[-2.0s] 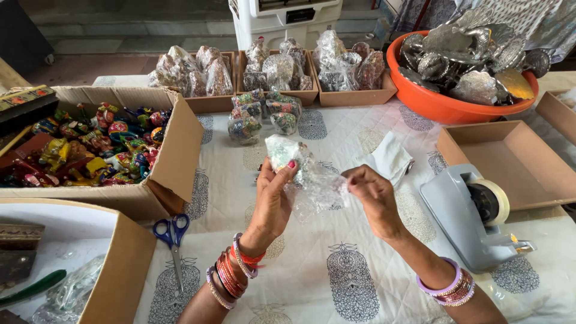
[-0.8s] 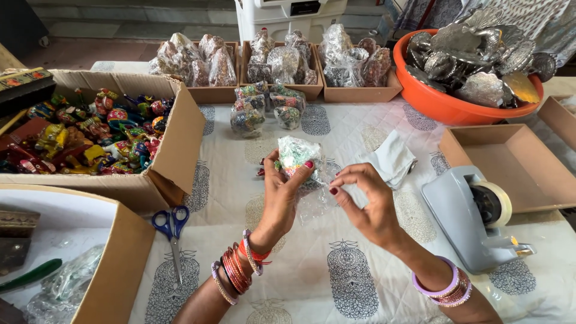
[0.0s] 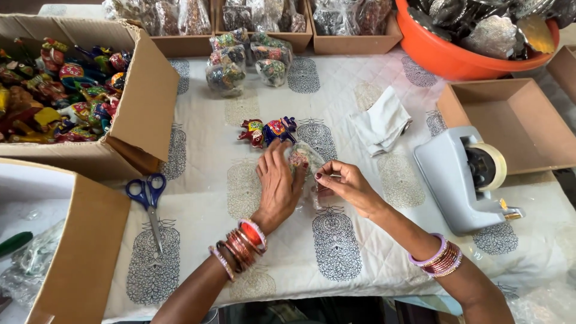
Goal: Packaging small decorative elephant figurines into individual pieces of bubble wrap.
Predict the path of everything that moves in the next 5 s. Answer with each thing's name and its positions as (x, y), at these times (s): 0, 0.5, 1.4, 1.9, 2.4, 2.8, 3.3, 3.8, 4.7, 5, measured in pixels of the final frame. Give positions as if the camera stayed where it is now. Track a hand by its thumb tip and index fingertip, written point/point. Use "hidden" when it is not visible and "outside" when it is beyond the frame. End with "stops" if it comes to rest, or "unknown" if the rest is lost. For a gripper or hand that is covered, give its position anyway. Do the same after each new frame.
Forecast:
left hand: (301, 166)/(286, 142) (305, 188)/(303, 180) (312, 191)/(312, 181) (303, 183)/(304, 183) (301, 181)/(301, 183) (303, 181)/(300, 182) (304, 186)/(302, 185) (285, 177)/(272, 157) (288, 194)/(294, 181) (292, 181)/(292, 162)
right hand: (318, 179)/(316, 178) (320, 177)/(317, 176) (324, 178)/(320, 181) (321, 182)/(320, 184) (323, 184)/(325, 185) (329, 186)/(333, 183) (345, 173)/(339, 171) (330, 198)/(316, 179) (322, 166)/(305, 147) (344, 170)/(323, 155)

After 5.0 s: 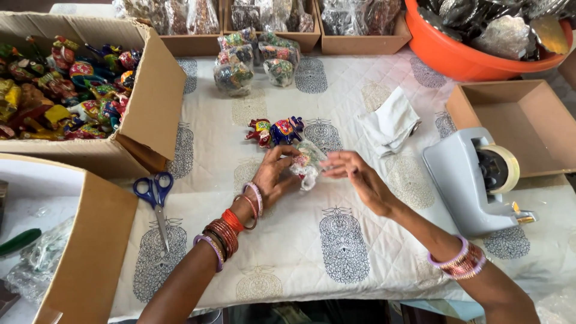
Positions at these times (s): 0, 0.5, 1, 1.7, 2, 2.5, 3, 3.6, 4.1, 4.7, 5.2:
left hand: (299, 181)/(299, 162) (301, 176)/(289, 173) (303, 180)/(303, 157) (308, 164)/(318, 159) (298, 167)/(308, 166) (305, 165)/(312, 160) (316, 177)/(315, 163) (312, 170)/(312, 147) (314, 170)/(313, 155) stops
right hand: (352, 170)/(330, 155) (330, 208)/(309, 185) (353, 168)/(333, 157) (355, 166)/(338, 154) (357, 164)/(339, 152) (366, 159)/(349, 146) (352, 144)/(339, 130) (319, 186)/(325, 146) (336, 150)/(332, 129) (329, 157)/(319, 150) (326, 134)/(321, 123)

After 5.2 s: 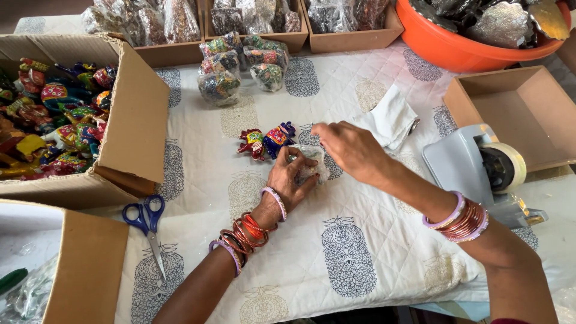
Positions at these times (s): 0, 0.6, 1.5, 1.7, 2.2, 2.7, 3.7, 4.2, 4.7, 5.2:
green and white elephant figurine in clear plastic wrap: (309, 164) (307, 165) (308, 166) (307, 159) (312, 162) (309, 162) (308, 159) (311, 158) (298, 159) (297, 169)
left hand: (314, 180)/(313, 163) (313, 181)/(311, 163) (314, 181)/(310, 158) (316, 179)/(308, 157) (316, 179)/(310, 158) (314, 181)/(311, 160) (309, 177)/(281, 143) (311, 176)/(298, 147) (289, 182)/(290, 141) (293, 170)/(292, 150)
right hand: (324, 140)/(318, 130) (323, 163)/(312, 145) (331, 166)/(311, 138) (333, 183)/(314, 154) (351, 158)/(352, 129) (327, 184)/(314, 172) (328, 203)/(320, 179) (338, 199)/(339, 165) (341, 183)/(337, 138) (304, 196)/(305, 149)

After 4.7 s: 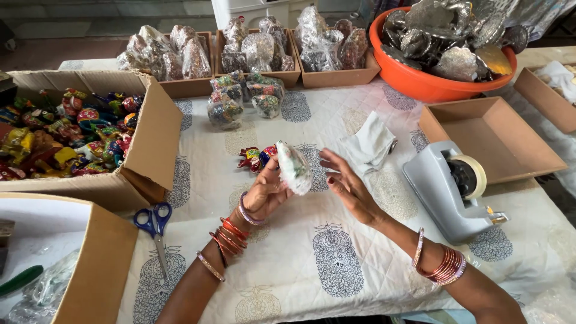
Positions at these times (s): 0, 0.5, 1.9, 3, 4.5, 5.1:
green and white elephant figurine in clear plastic wrap: (293, 168) (290, 177) (298, 82) (285, 86) (294, 81) (294, 81)
blue painted elephant figurine: (269, 155) (269, 155) (269, 155) (269, 155) (291, 160) (290, 165)
white wiping cloth: (370, 143) (370, 143) (370, 143) (370, 143) (370, 143) (373, 121)
left hand: (286, 188)/(287, 153) (290, 180)/(289, 163) (304, 192)/(307, 187) (302, 192)/(305, 187) (296, 173)/(280, 149) (295, 167)/(295, 157)
right hand: (329, 182)/(325, 149) (298, 195)/(299, 158) (317, 96)/(309, 71) (311, 99)/(302, 73) (366, 132)/(384, 106) (378, 113)/(389, 109)

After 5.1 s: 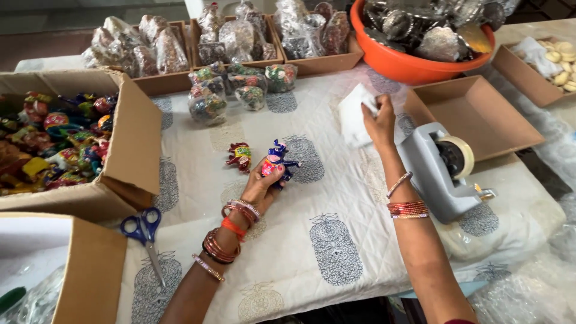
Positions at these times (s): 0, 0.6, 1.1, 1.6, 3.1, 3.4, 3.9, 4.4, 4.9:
blue painted elephant figurine: (276, 166) (253, 152) (269, 158) (276, 162) (264, 178) (245, 181) (256, 176) (259, 170) (268, 165)
white wiping cloth: (357, 115) (251, 154) (270, 143) (282, 136) (272, 145) (246, 160) (259, 153) (266, 147) (274, 138)
left hand: (282, 169)/(281, 157) (252, 162)/(254, 145) (272, 173)/(261, 143) (272, 170)/(267, 145) (246, 162)/(264, 160) (232, 164)/(253, 160) (240, 164)/(254, 160) (233, 160)/(260, 155) (255, 161)/(261, 155)
right hand: (362, 105)/(372, 101) (257, 177)/(254, 149) (269, 163)/(275, 134) (286, 150)/(278, 145) (270, 160)/(270, 136) (247, 186)/(243, 159) (259, 167)/(258, 143) (265, 161)/(269, 135) (275, 155)/(277, 129)

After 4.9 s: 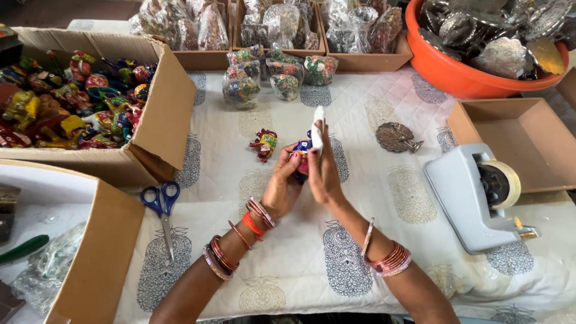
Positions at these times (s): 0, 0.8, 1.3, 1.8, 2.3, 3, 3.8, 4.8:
blue painted elephant figurine: (302, 157) (275, 145) hidden hidden hidden (301, 150) (284, 141) (296, 148)
white wiping cloth: (318, 131) (288, 151) (296, 142) (292, 142) (292, 141) (306, 139) (297, 138) (309, 144)
left hand: (292, 151)/(298, 146) (275, 148)/(280, 140) (290, 158)/(296, 146) (282, 153)/(288, 147) (276, 152)/(284, 143) (292, 151)/(295, 144) (283, 145)/(281, 134) (287, 153)/(288, 142)
right hand: (313, 149)/(319, 122) (278, 182)/(280, 150) (286, 171)/(294, 138) (291, 169)/(298, 139) (283, 173)/(286, 142) (312, 151)/(309, 135) (298, 168)/(303, 140) (304, 158)/(296, 147)

